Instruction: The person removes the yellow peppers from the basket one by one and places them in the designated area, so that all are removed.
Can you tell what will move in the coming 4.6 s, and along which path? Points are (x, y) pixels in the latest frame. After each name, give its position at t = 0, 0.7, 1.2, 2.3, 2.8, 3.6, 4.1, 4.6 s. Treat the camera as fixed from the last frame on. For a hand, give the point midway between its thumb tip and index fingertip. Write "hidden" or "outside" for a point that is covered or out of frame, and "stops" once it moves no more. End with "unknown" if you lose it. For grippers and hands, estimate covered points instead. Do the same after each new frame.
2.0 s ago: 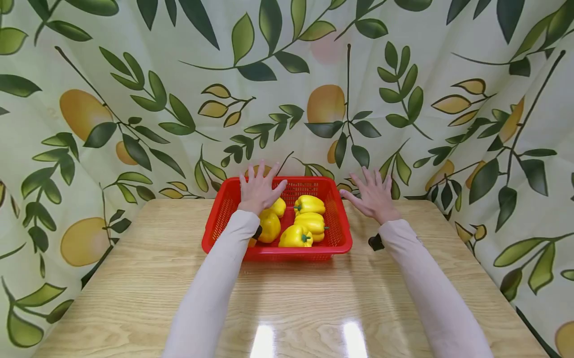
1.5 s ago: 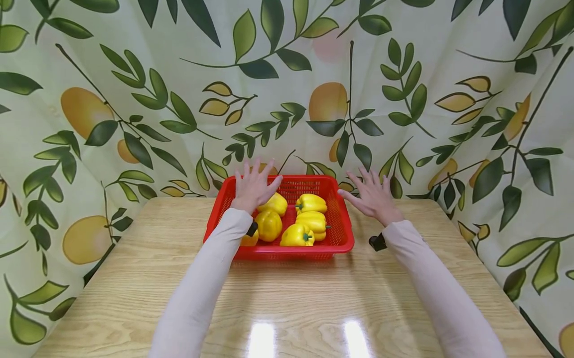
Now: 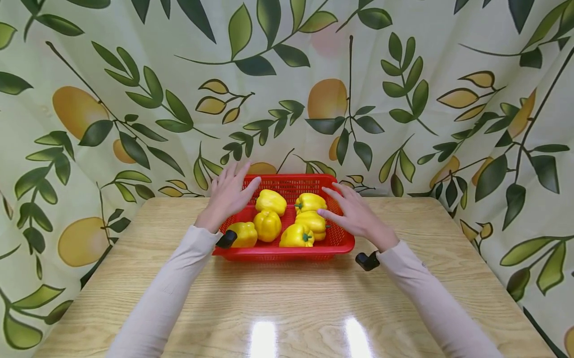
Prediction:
yellow bell pepper: (297, 237) (297, 237) (297, 237) (297, 237) (293, 237) (293, 227) (302, 219) (306, 206)
left hand: (257, 169) (248, 183) (239, 193) (226, 213) stops
right hand: (324, 202) (310, 215) (302, 223) (296, 234) (296, 236) (296, 228) (302, 218) (309, 204)

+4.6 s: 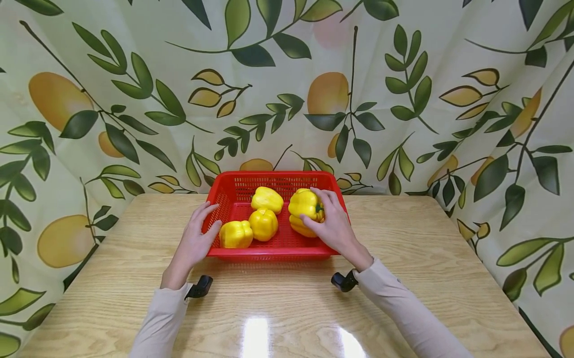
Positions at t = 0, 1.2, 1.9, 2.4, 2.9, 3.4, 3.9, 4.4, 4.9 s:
yellow bell pepper: (305, 206) (307, 210) (307, 212) (305, 213) (304, 214) (306, 210) (326, 200) (349, 191) (361, 194)
right hand: (308, 203) (307, 209) (307, 211) (305, 213) (304, 213) (305, 209) (328, 199) (350, 190) (362, 192)

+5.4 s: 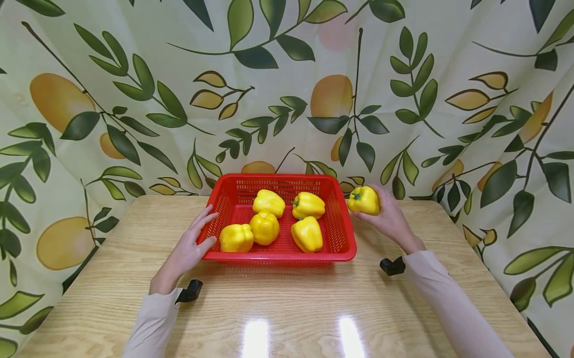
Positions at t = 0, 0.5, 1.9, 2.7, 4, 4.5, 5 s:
right hand: (366, 200) (367, 203) (369, 205) (362, 203) (347, 205) (338, 210) (327, 215)

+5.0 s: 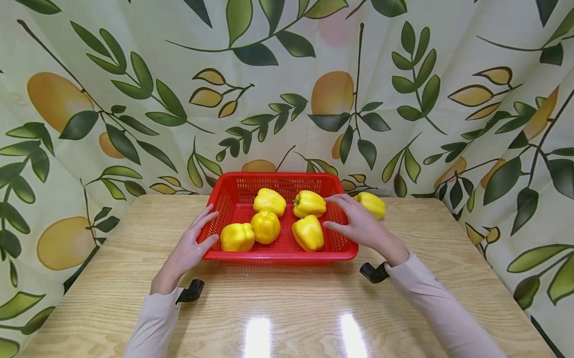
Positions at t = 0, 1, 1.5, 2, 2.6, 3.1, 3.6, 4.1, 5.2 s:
yellow bell pepper: (308, 233) (308, 233) (307, 234) (307, 235) (308, 236) (309, 236) (309, 236) (308, 230) (310, 220)
right hand: (328, 214) (309, 224) (305, 230) (305, 237) (308, 239) (309, 239) (309, 236) (305, 230) (309, 221)

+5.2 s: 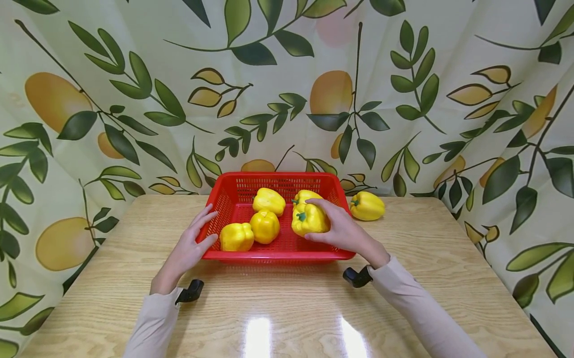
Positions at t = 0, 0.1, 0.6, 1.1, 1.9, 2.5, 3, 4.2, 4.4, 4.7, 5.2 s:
yellow bell pepper: (309, 220) (311, 219) (319, 217) (330, 213) (352, 209) (362, 210) (369, 211) (372, 226) stops
right hand: (309, 221) (309, 220) (317, 217) (328, 214) (352, 209) (363, 209) (369, 210) (372, 226) stops

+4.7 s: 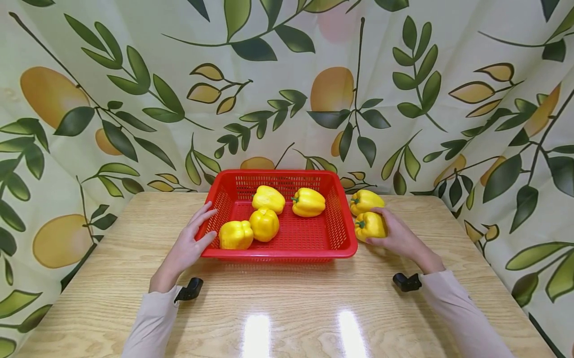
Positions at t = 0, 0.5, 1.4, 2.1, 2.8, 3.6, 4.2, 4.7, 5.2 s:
right hand: (373, 226) (374, 225) (374, 221) (367, 212) (357, 203) (339, 199) (328, 198) (319, 197) (314, 200)

